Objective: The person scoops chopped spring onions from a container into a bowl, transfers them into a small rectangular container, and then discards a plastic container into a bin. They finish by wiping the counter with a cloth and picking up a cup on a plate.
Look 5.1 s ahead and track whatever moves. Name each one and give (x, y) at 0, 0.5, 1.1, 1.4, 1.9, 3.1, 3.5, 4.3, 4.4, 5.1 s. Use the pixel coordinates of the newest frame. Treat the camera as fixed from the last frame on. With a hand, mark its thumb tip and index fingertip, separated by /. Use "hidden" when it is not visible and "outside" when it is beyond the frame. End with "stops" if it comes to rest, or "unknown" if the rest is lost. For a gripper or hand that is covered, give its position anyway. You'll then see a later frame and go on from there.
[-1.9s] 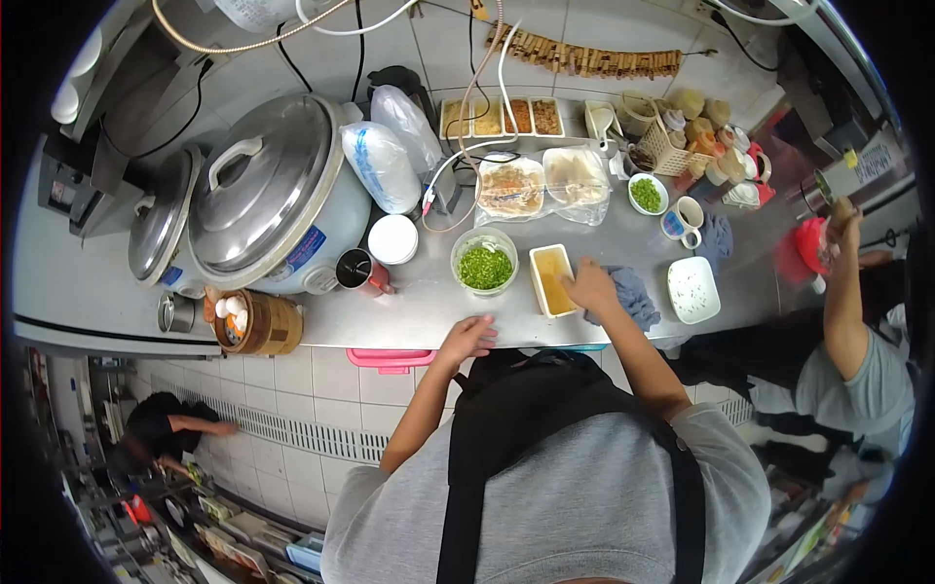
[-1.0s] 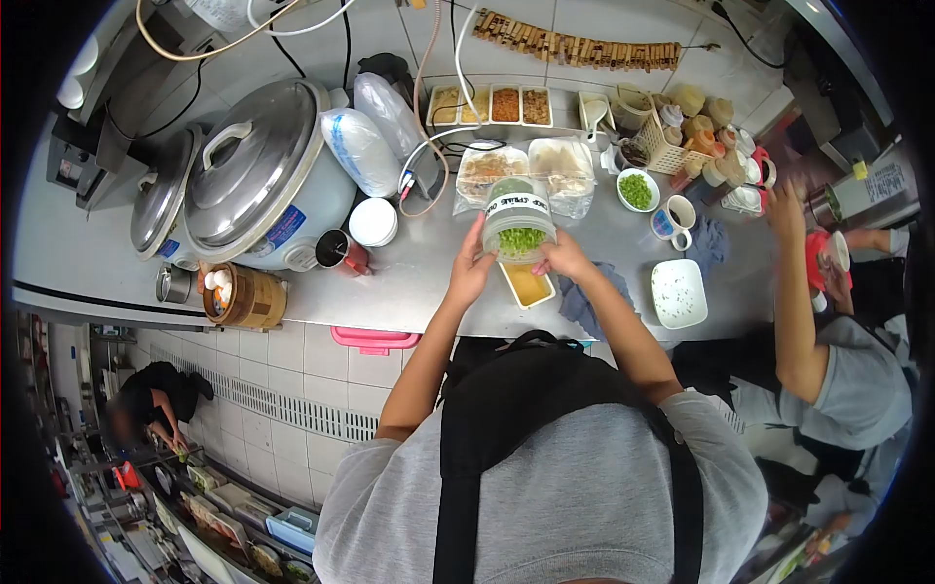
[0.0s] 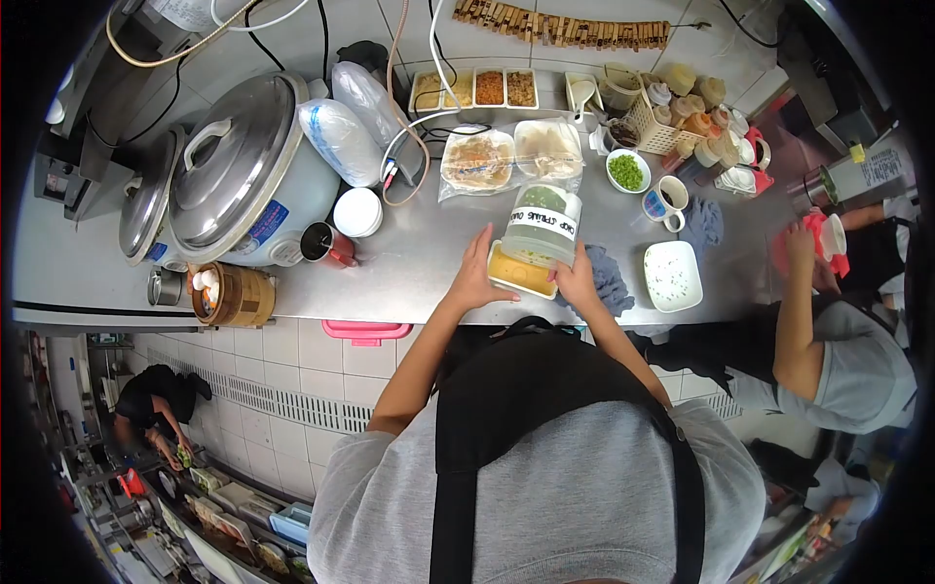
clear round labelled plastic tub: (542, 226) (539, 226) (542, 227) (543, 228) (541, 234) (540, 245) (538, 250) (540, 240) stops
left hand: (514, 287)/(491, 229) (517, 289)/(503, 238) stops
right hand: (560, 264)/(565, 236) (564, 263)/(569, 234) (564, 262)/(575, 230) (568, 262)/(573, 233) (566, 267)/(580, 233) (563, 267)/(579, 233) (564, 270)/(575, 238) (560, 267)/(581, 233) stops

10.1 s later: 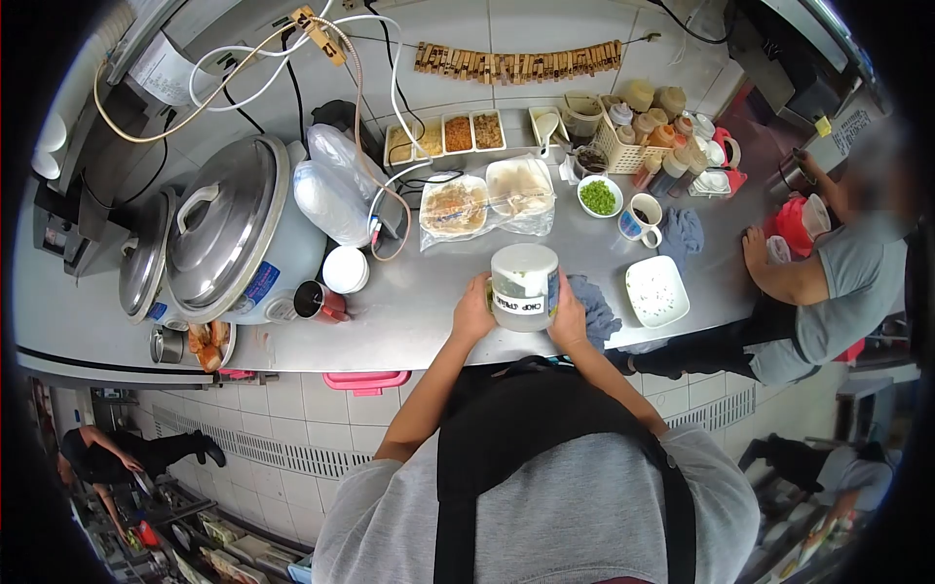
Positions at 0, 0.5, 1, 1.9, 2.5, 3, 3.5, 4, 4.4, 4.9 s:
clear round labelled plastic tub: (524, 288) (520, 287) (522, 240) (509, 234) (512, 247) (511, 246) (505, 240) (470, 252) (441, 272) (436, 267)
left hand: (508, 305)/(489, 275) (504, 305)/(487, 276) (519, 301)/(491, 248) (489, 262)/(466, 228) (492, 279)/(467, 246) (493, 280)/(468, 247) (489, 275)/(461, 241) (458, 277)/(461, 261) (435, 295)/(438, 284) (430, 288)/(432, 281)
right hand: (542, 303)/(564, 266) (541, 302)/(560, 265) (555, 263)/(556, 239) (535, 283)/(540, 271) (369, 163)/(356, 166) (516, 292)/(513, 280) (517, 289)/(515, 281) (585, 233)/(590, 239) (607, 209)/(596, 224) (595, 224)/(589, 241)

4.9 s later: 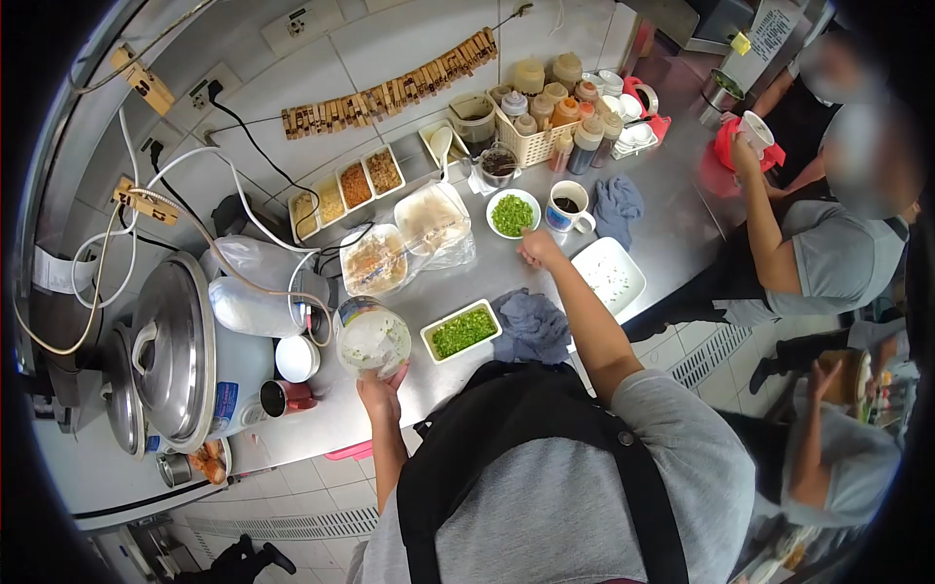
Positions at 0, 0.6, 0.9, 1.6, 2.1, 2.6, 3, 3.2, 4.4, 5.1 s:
clear round labelled plastic tub: (371, 337) (365, 346) (363, 350) (365, 347) (367, 345) (369, 344) (372, 344) (372, 344) (386, 310) (366, 338)
right hand: (520, 230)/(519, 250) (510, 220)/(507, 200) (513, 207)/(510, 201) (527, 216)/(515, 208) (527, 247)/(516, 218) (528, 258)/(518, 223) (526, 242)/(514, 210) (531, 225)/(523, 200) (451, 326)/(445, 317) (473, 331)/(478, 323)

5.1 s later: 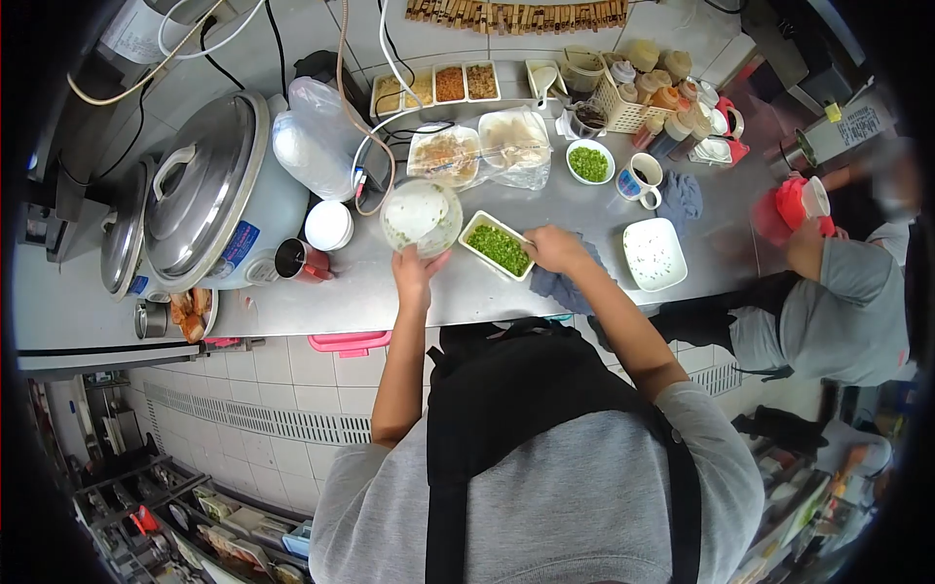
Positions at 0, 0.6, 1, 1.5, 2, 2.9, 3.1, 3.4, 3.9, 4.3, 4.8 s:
clear round labelled plastic tub: (421, 218) (405, 283) (401, 283) (416, 268) (411, 265) (406, 269) (410, 266) (410, 264) (404, 268) (399, 270) (407, 268)
small white rectangular container: (498, 245) (516, 88) stops
white bowl of chopped spring onions: (589, 162) (589, 162) (589, 162) (589, 162) (570, 144) stops
left hand: (413, 243)/(417, 231) (399, 308)/(406, 304) (398, 310)/(405, 303) (410, 291)/(419, 289) stops
right hand: (527, 249)/(532, 245) (542, 99)/(549, 103) (530, 86)/(536, 86) (599, 181)/(598, 191) (573, 159)/(569, 176) (549, 152)/(535, 159) (546, 151)/(539, 163) (537, 151)/(532, 167) (515, 134)/(515, 136) (527, 141)/(526, 141) (533, 183)/(534, 185)

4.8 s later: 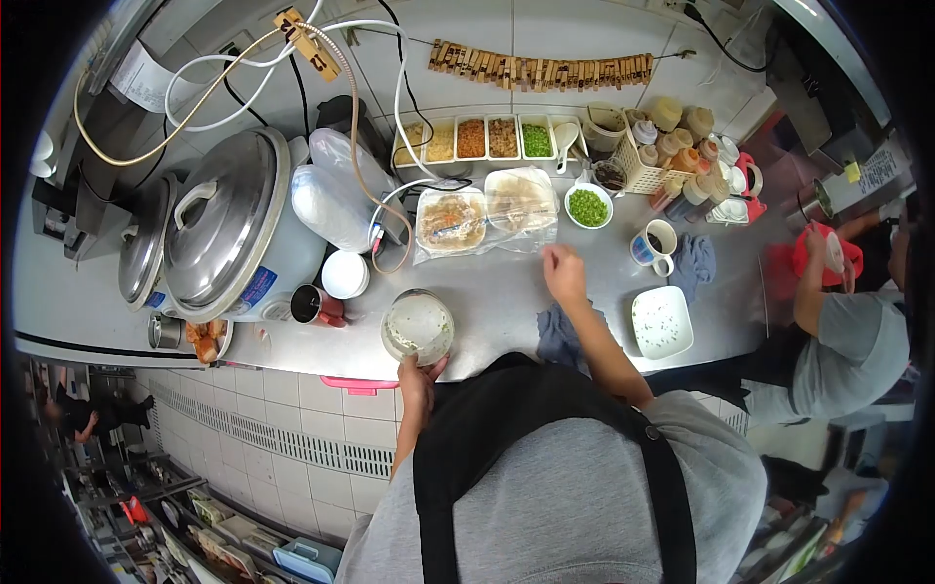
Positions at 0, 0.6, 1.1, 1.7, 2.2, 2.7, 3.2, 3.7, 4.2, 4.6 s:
clear round labelled plastic tub: (418, 327) (402, 346) (373, 418) (414, 439) (448, 405) (402, 401) (379, 402) (403, 410) (323, 433) (291, 457)
blue-grey wiping cloth: (562, 336) (566, 332) (507, 325) (571, 320) (440, 404) (386, 358) (360, 366) (523, 368) (235, 390) (215, 360)
left hand: (413, 353)/(421, 344) (401, 373)/(411, 365) (379, 443)/(386, 431) (408, 460)/(425, 459) (440, 407)/(452, 416) (396, 416)/(409, 420) (374, 416)/(387, 419) (397, 429)/(410, 428) (320, 452)/(334, 453) (292, 474)/(303, 472)
right hand: (547, 252)/(548, 253) (566, 343)/(560, 321) (508, 334)/(489, 313) (580, 303)/(570, 282) (461, 393)/(442, 386) (408, 354)/(387, 348) (386, 361)/(369, 360) (559, 351)/(547, 337) (287, 370)/(273, 360) (255, 353)/(241, 343)

